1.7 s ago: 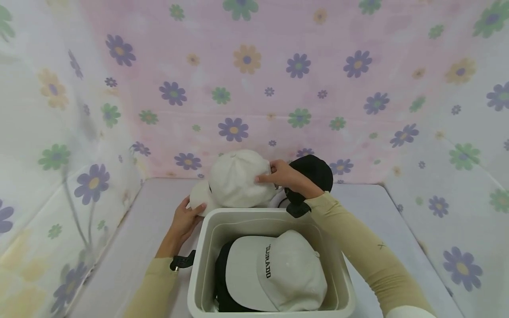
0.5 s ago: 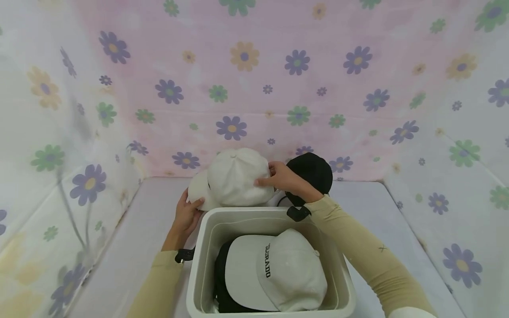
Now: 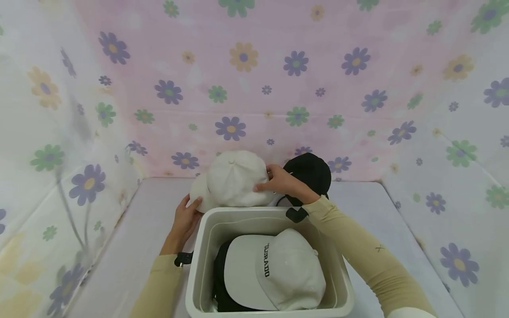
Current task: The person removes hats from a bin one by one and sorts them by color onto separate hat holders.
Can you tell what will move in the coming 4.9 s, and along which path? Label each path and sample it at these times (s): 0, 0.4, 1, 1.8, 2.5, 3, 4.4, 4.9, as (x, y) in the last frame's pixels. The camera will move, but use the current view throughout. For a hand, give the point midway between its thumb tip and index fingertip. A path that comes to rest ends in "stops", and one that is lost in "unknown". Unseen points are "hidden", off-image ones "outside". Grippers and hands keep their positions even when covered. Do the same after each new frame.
white Colorado baseball cap: (275, 271) (275, 271) (275, 271) (275, 271) (276, 272) (274, 269) (264, 271) (264, 264)
left hand: (194, 195) (197, 198) (187, 212) (214, 227) (217, 240) (218, 239) unknown
right hand: (253, 179) (252, 181) (262, 189) (278, 240) (293, 255) (285, 244) (271, 246) (268, 233)

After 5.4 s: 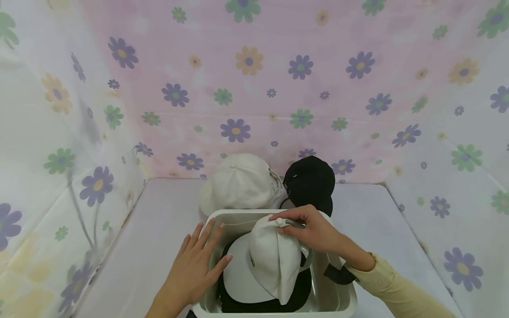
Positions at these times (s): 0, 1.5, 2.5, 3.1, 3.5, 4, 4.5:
white Colorado baseball cap: (269, 260) (265, 260) (272, 215) (237, 167) (232, 177) (235, 166) (230, 180)
right hand: (269, 227) (265, 218) (277, 176) (245, 127) (237, 147) (235, 131) (233, 155)

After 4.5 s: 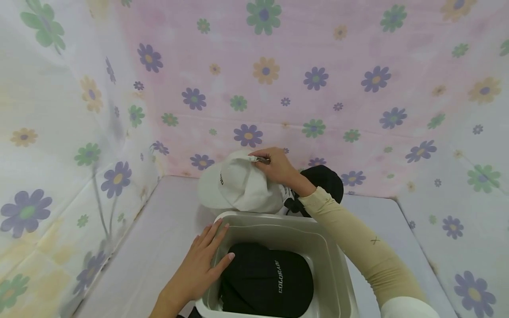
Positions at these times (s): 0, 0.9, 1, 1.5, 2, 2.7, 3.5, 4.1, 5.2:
white Colorado baseball cap: (240, 183) (240, 179) (240, 179) (249, 174) (241, 183) (241, 182) (243, 183) (244, 182) (247, 186)
right hand: (245, 159) (252, 162) (252, 164) (257, 145) (251, 166) (252, 164) (270, 177) (268, 162) (260, 177)

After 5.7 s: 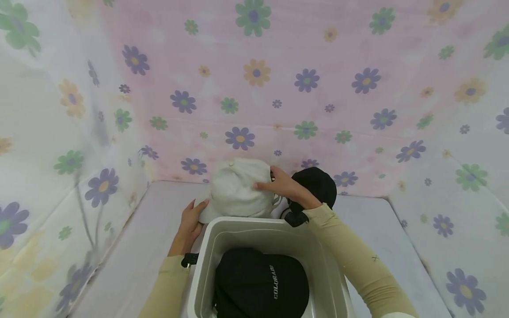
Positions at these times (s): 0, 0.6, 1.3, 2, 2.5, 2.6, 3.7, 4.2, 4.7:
left hand: (201, 197) (201, 195) (203, 196) (203, 196) (203, 200) (203, 200) (202, 205) (192, 215) (191, 216)
right hand: (254, 178) (255, 186) (253, 191) (254, 192) (254, 194) (254, 194) (260, 192) (271, 206) (290, 227)

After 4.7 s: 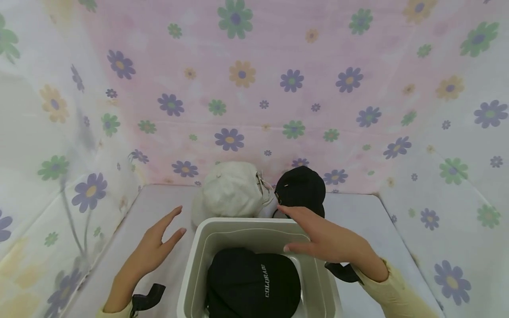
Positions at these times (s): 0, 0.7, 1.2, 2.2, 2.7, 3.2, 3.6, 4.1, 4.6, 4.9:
left hand: (180, 218) (225, 235) (237, 257) (231, 278) unknown
right hand: (277, 225) (305, 266) (304, 276) (307, 280) (309, 279) (306, 278) (307, 278) (306, 276) (310, 278) (311, 277)

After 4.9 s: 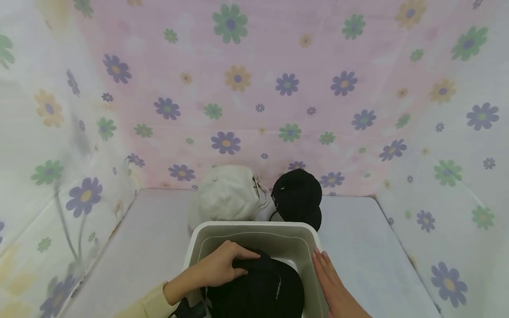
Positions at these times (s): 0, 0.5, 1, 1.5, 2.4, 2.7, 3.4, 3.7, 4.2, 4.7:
black Colorado baseball cap: (255, 286) (255, 283) (256, 235) (275, 181) (310, 177) (306, 194) (303, 199) stops
left hand: (251, 265) (253, 254) (251, 197) (274, 142) (314, 144) (314, 166) (307, 176) (295, 165) (268, 162) (267, 178)
right hand: (307, 280) (308, 280) (307, 277) (309, 279) (309, 279) (310, 280) (309, 282) (307, 281) (331, 219) (328, 204)

